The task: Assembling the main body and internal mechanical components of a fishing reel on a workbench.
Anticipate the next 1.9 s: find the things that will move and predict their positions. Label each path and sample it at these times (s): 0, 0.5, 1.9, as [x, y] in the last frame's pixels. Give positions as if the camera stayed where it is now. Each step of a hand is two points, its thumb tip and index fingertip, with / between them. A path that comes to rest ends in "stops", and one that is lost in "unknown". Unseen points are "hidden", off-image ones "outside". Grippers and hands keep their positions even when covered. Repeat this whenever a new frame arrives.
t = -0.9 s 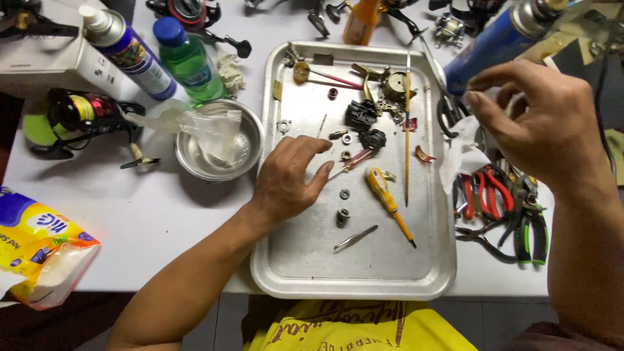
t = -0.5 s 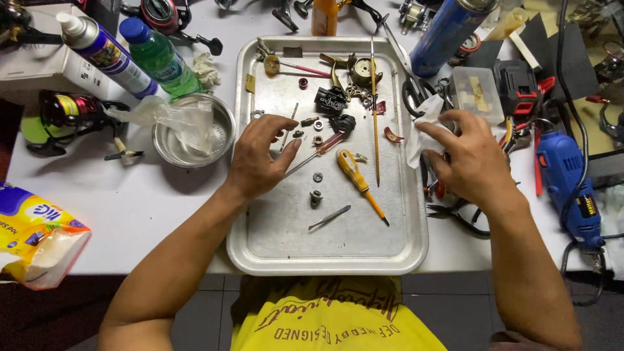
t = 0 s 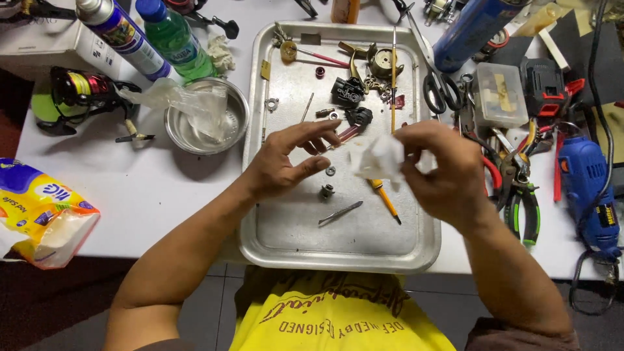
crumpled white tissue: [378, 159] [310, 152] [430, 122]
left hand: [331, 161]/[341, 121] [312, 143]/[313, 140] [309, 137]/[307, 115]
right hand: [401, 152]/[390, 137] [324, 150]/[314, 125] [335, 190]/[324, 183]

